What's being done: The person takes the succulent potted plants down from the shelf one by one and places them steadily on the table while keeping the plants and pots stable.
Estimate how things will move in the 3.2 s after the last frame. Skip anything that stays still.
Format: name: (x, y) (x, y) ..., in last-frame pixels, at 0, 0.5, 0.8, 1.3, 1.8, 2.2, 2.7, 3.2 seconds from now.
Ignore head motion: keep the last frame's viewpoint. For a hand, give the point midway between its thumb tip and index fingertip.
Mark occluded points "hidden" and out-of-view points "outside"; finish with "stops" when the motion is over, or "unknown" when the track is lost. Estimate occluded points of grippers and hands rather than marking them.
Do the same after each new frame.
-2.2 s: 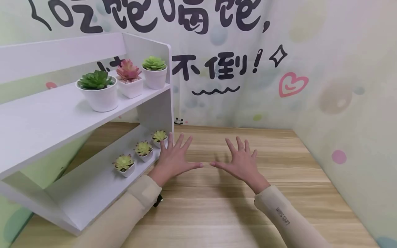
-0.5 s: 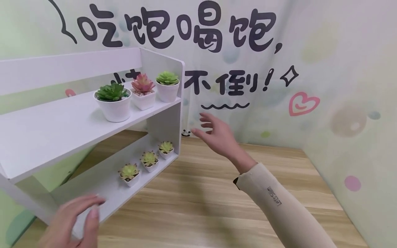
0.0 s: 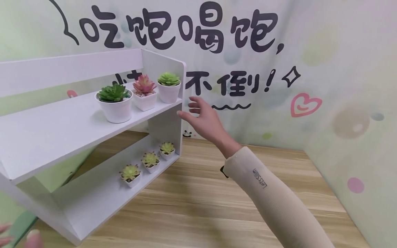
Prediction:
light green succulent in round white pot: (169, 87) (169, 87) (169, 87) (168, 87) (168, 85) (170, 86) (184, 100) (207, 126)
right hand: (184, 105) (177, 93) (174, 90) (170, 90) (168, 89) (171, 90) (184, 101) (206, 127)

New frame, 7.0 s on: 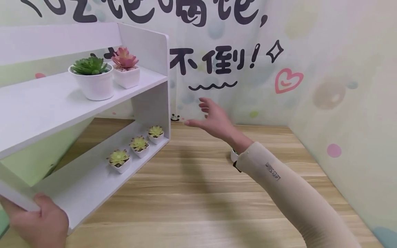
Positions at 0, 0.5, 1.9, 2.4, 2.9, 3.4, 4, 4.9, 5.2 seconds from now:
pink succulent in square white pot: (125, 68) (125, 68) (125, 68) (138, 66) (173, 70) (200, 88) (210, 118) (212, 143) (212, 146)
right hand: (192, 109) (166, 92) (128, 69) (139, 69) (172, 73) (195, 91) (204, 120) (207, 143) (206, 147)

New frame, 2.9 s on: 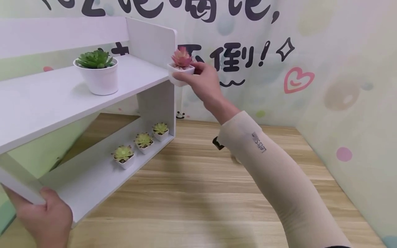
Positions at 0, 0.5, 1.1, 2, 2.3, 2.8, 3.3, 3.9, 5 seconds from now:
pink succulent in square white pot: (181, 66) (208, 85) (216, 117) (218, 142) (218, 145) (219, 149) (218, 149) (214, 150) (214, 150)
right hand: (180, 69) (203, 88) (210, 118) (212, 142) (212, 146) (212, 151) (213, 146) (200, 119) (115, 74)

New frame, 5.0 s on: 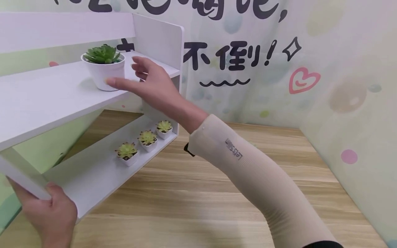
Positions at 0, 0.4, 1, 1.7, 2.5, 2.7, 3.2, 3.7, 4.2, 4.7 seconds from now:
dark green succulent in round white pot: (105, 68) (104, 68) (120, 59) (178, 100) (192, 129) (193, 132) (195, 140) (197, 146) stops
right hand: (122, 70) (111, 64) (120, 64) (175, 100) (189, 129) (191, 134) (195, 141) (197, 145) (197, 146) (193, 137)

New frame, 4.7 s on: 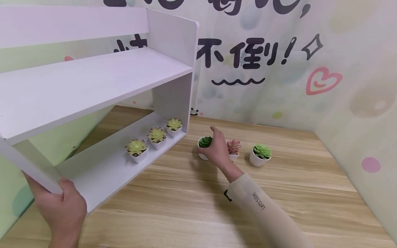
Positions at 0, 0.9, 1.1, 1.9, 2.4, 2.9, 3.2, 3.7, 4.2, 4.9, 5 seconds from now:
yellow-green succulent in small square pot: (174, 127) (174, 127) (174, 127) (175, 127) (176, 125) (190, 134) (210, 144) (247, 164) (263, 173) (264, 176) (264, 176)
right hand: (203, 137) (178, 128) (176, 128) (174, 127) (175, 125) (188, 135) (209, 144) (243, 162) (261, 173) (261, 177) (262, 177)

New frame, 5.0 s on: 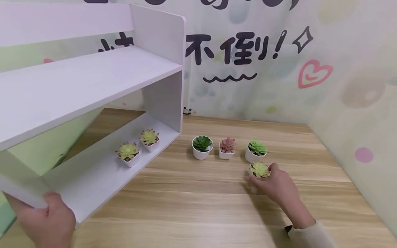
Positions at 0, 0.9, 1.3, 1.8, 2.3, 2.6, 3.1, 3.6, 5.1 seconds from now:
yellow-green succulent in small square pot: (150, 139) (150, 139) (150, 139) (150, 139) (150, 139) (150, 140) (149, 140) (152, 142) (209, 166)
right hand: (258, 173) (209, 171) (181, 164) (162, 153) (153, 140) (151, 137) (149, 140) (151, 143) (204, 164)

